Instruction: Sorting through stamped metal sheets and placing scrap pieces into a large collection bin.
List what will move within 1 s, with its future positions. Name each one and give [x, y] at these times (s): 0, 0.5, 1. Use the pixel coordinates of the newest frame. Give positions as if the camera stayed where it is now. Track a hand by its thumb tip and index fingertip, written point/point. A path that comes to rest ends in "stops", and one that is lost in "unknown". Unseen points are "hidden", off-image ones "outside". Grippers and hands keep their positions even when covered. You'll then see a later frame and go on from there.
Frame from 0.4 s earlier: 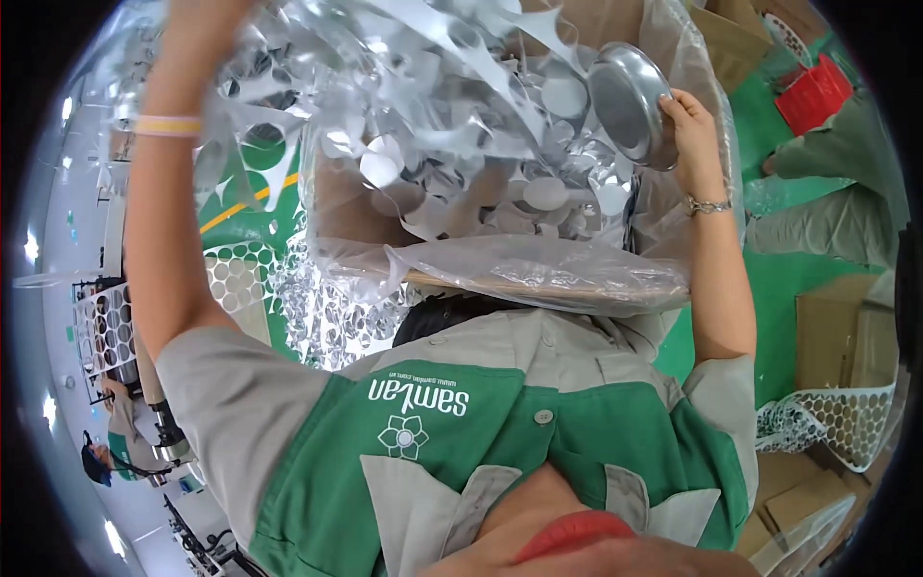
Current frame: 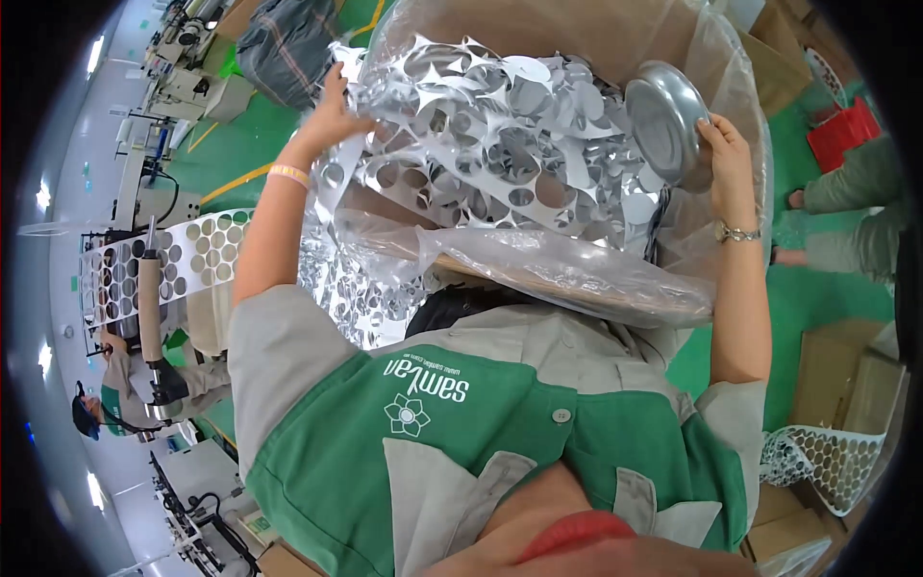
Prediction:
round steel bowl: [668, 124] [652, 117] [585, 156]
bunch of perforated silver foil scrap: [454, 133] [446, 156] [383, 223]
left hand: [378, 123]/[348, 67] [350, 138]/[361, 125] [343, 255]/[350, 258]
right hand: [701, 120]/[693, 116] [666, 113]/[680, 114] [595, 140]/[600, 119]

